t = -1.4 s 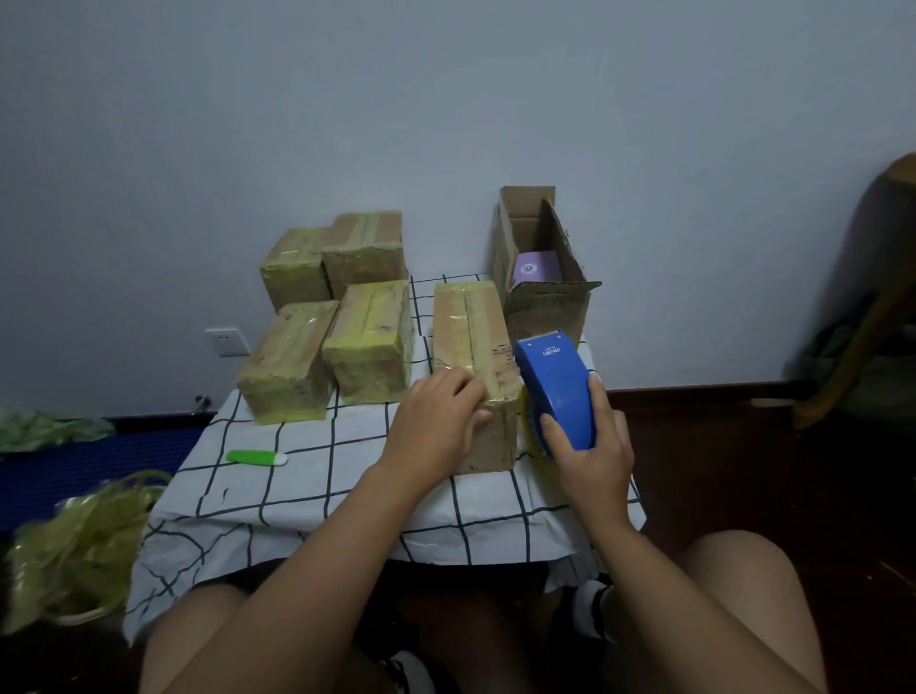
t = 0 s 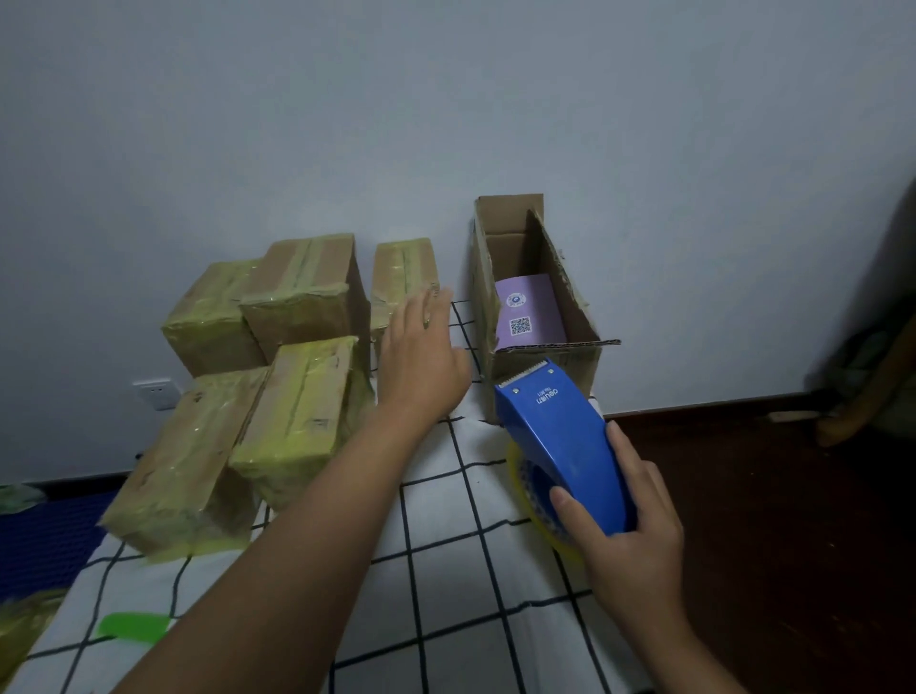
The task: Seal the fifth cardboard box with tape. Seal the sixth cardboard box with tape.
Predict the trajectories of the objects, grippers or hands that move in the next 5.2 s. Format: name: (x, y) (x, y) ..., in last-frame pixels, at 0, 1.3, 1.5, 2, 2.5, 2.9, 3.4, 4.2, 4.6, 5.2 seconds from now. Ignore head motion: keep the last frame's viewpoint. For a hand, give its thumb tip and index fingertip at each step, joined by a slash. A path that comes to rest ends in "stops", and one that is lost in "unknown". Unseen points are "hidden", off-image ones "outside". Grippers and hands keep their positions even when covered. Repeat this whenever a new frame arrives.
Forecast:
small taped cardboard box: (405, 289) (399, 320) stops
large long cardboard box: (535, 315) (485, 663) (469, 688) (493, 594) (497, 604) (486, 601) (493, 668) (505, 580) (500, 592) (492, 609)
blue tape dispenser with yellow tape roll: (563, 458) (581, 458) (445, 494) (682, 475) (809, 449) (843, 445) outside (854, 298) (680, 357) (757, 298)
left hand: (452, 347)/(440, 283) outside outside (413, 644)/(385, 555) (580, 679)/(509, 566) (529, 668)/(515, 576) (421, 686)/outside (594, 561)/(505, 430) (562, 513)/(474, 427) (502, 575)/(375, 428)
right hand: (561, 507)/(614, 420) (621, 502)/(775, 316) (459, 520)/(583, 355) (725, 479)/(823, 359) (906, 488)/outside outside outside (887, 290)/outside (710, 348)/(761, 286) (805, 310)/(898, 242)

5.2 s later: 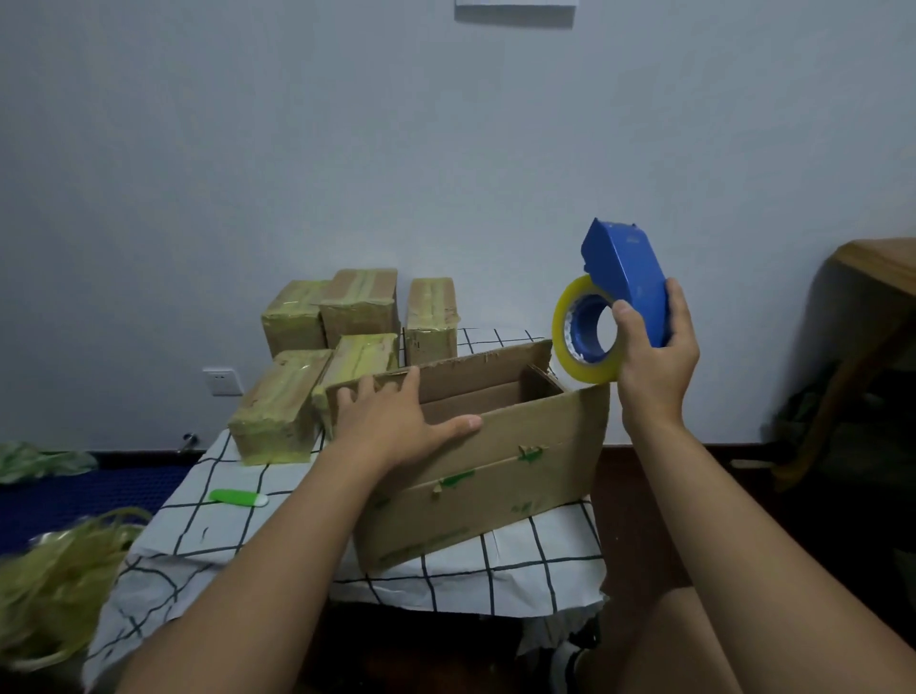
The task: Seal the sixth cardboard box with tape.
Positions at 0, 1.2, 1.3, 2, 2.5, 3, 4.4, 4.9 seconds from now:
large long cardboard box: (472, 455) (474, 466) (473, 466) (477, 479) (468, 490) stops
blue tape dispenser with yellow tape roll: (611, 301) (601, 312) (599, 313) (528, 339) (455, 385) (444, 389) (414, 409) (402, 415)
left hand: (479, 417)/(418, 361) (463, 419)/(429, 426) (450, 423)/(433, 426) (461, 500)/(452, 415) (374, 374)/(403, 385) (372, 360)/(390, 364) (318, 446)/(318, 451) (333, 474)/(335, 474)
right hand: (624, 303)/(673, 280) (608, 313)/(656, 286) (606, 312)/(654, 286) (541, 337)/(562, 295) (476, 381)/(465, 332) (464, 386)/(451, 343) (409, 393)/(386, 363) (393, 394)/(373, 369)

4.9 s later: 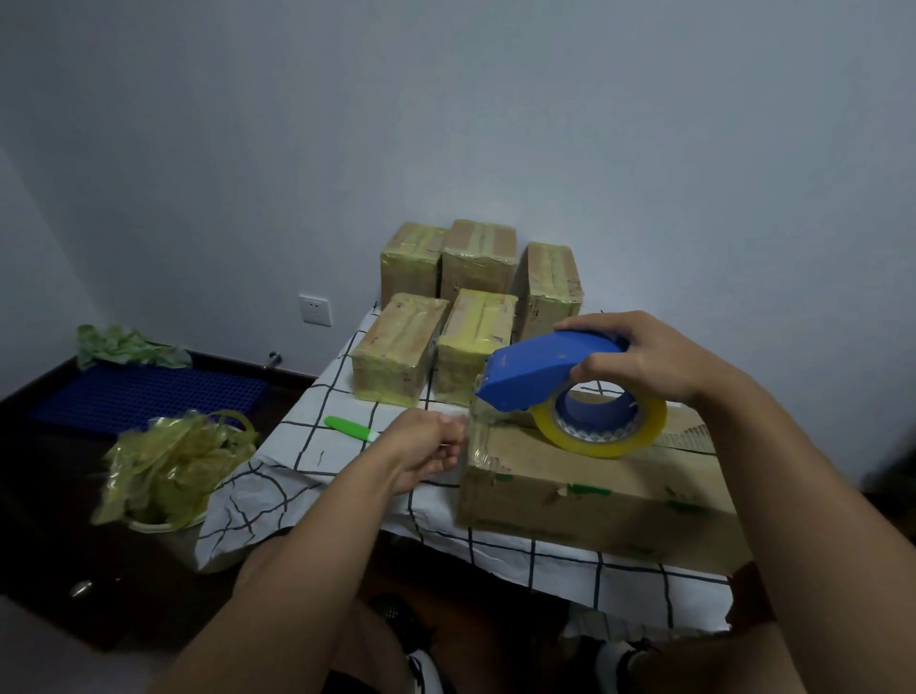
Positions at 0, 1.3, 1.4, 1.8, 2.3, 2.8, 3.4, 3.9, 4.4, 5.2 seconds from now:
large long cardboard box: (598, 481) (541, 470) (542, 470) (546, 470) (563, 460) (560, 462) stops
blue tape dispenser with yellow tape roll: (575, 389) (498, 365) (499, 367) (499, 368) (606, 390) (605, 391) (599, 390) (592, 389) (588, 389) (709, 415)
left hand: (462, 430)/(468, 431) (444, 427)/(414, 372) (444, 423)/(412, 369) (472, 422)/(422, 365) (471, 421)/(430, 369) (475, 424)/(458, 378) (521, 460)/(488, 380) (536, 479)/(511, 393) (541, 483)/(511, 402) (548, 489)/(531, 395)
right hand: (572, 366)/(546, 333) (497, 344)/(486, 303) (496, 346)/(488, 304) (493, 347)/(490, 306) (600, 371)/(581, 330) (602, 370)/(581, 331) (594, 370)/(573, 331) (577, 369)/(568, 330) (573, 366)/(563, 332) (708, 395)/(669, 352)

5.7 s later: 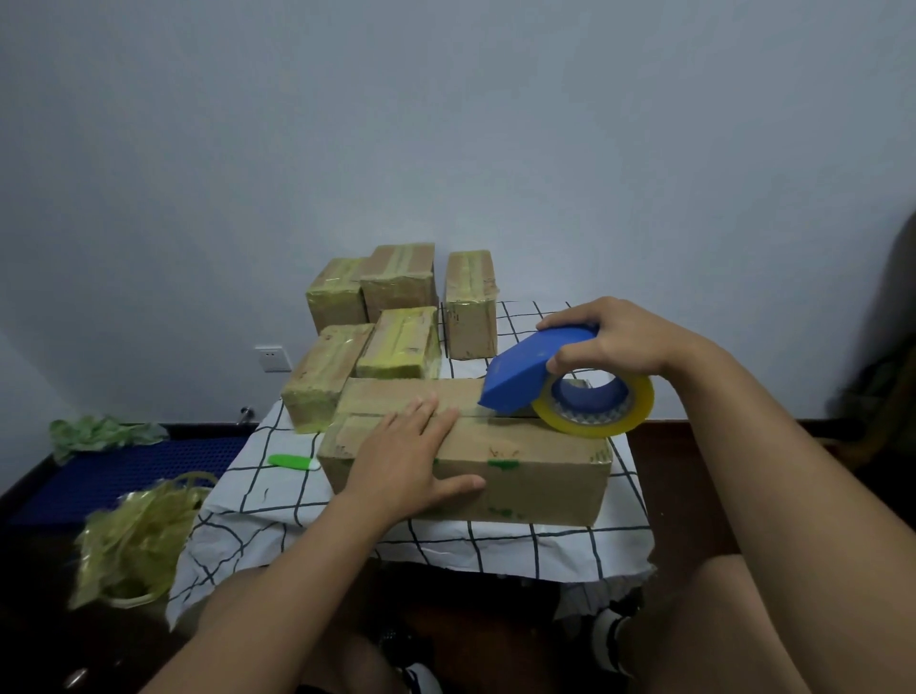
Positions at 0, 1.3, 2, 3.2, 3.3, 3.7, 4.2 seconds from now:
large long cardboard box: (467, 448) (419, 449) (429, 446) (427, 445) (429, 446) (441, 445) (446, 441)
blue tape dispenser with yellow tape roll: (567, 379) (514, 380) (608, 389) (610, 409) (611, 411) (712, 431) (669, 446)
left hand: (484, 477)/(457, 397) (487, 477)/(458, 404) (500, 475)/(485, 397) (581, 455)/(544, 393) (579, 455)/(549, 399) (575, 454)/(561, 393) (583, 491)/(581, 410)
right hand: (548, 361)/(532, 328) (493, 360)/(481, 335) (603, 377)/(583, 337) (613, 398)/(600, 358) (614, 400)/(601, 358) (714, 430)/(699, 381) (656, 434)/(631, 395)

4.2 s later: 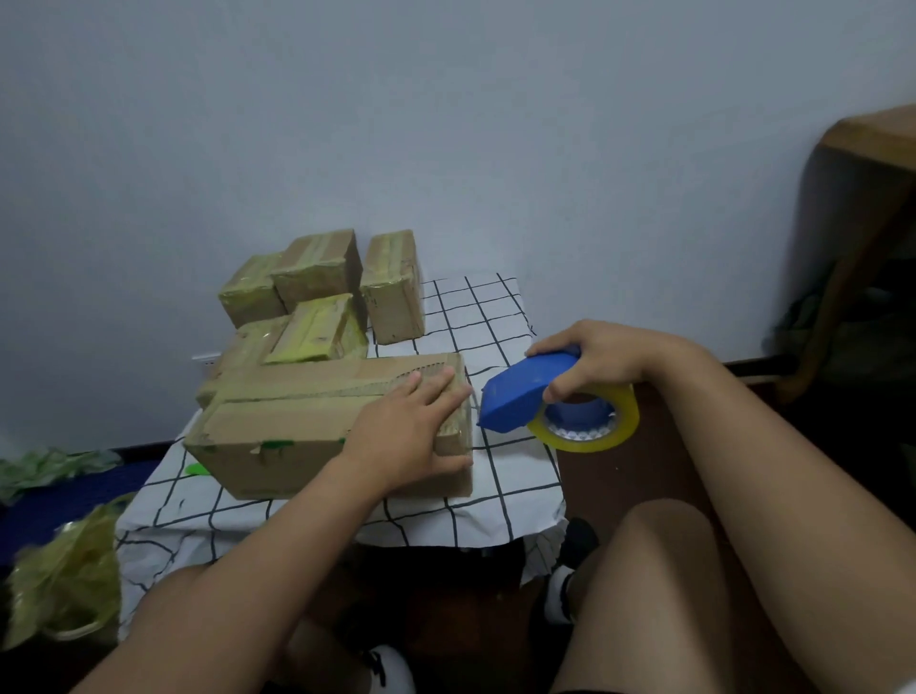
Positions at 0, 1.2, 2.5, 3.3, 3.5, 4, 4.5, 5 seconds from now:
large long cardboard box: (334, 425) (331, 424) (345, 429) (391, 416) (412, 406) (438, 389) (452, 394) (428, 389)
blue tape dispenser with yellow tape roll: (558, 401) (529, 387) (365, 318) (425, 275) (445, 279) (464, 276) (465, 282) (454, 284)
left hand: (477, 456)/(474, 377) (469, 463)/(461, 424) (321, 443)/(301, 379) (362, 482)/(359, 422) (387, 458)/(392, 394) (423, 346)/(421, 325) (447, 349)/(435, 312) (422, 449)/(433, 405)
right hand: (542, 391)/(522, 356) (510, 377)/(528, 338) (350, 311)/(393, 265) (408, 263)/(463, 220) (432, 268)/(485, 226) (454, 268)/(495, 235) (457, 275)/(502, 246) (445, 279)/(492, 244)

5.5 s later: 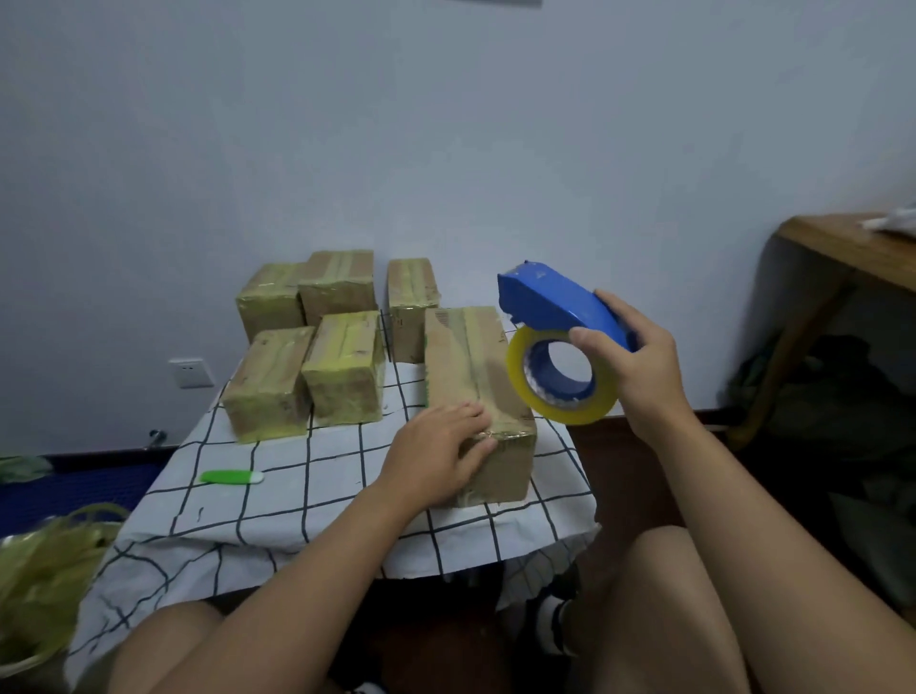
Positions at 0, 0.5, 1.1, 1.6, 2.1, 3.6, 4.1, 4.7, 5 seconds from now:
blue tape dispenser with yellow tape roll: (561, 338) (570, 397) (613, 418) (589, 412) (577, 417) (554, 422) (599, 435) (590, 447) (607, 446)
left hand: (493, 438)/(491, 419) (484, 373)/(489, 394) (452, 399)/(453, 408) (439, 417)/(422, 410) (434, 430)/(430, 432) (452, 453)/(455, 431) (453, 472)/(471, 426) (498, 466)/(496, 417) (494, 451)/(494, 426)
right hand: (570, 331)/(590, 294) (606, 395)/(584, 339) (631, 414)/(605, 358) (595, 407)/(569, 358) (580, 412)/(552, 363) (553, 419)/(536, 372) (603, 433)/(576, 383) (596, 448)/(582, 398) (617, 451)/(600, 399)

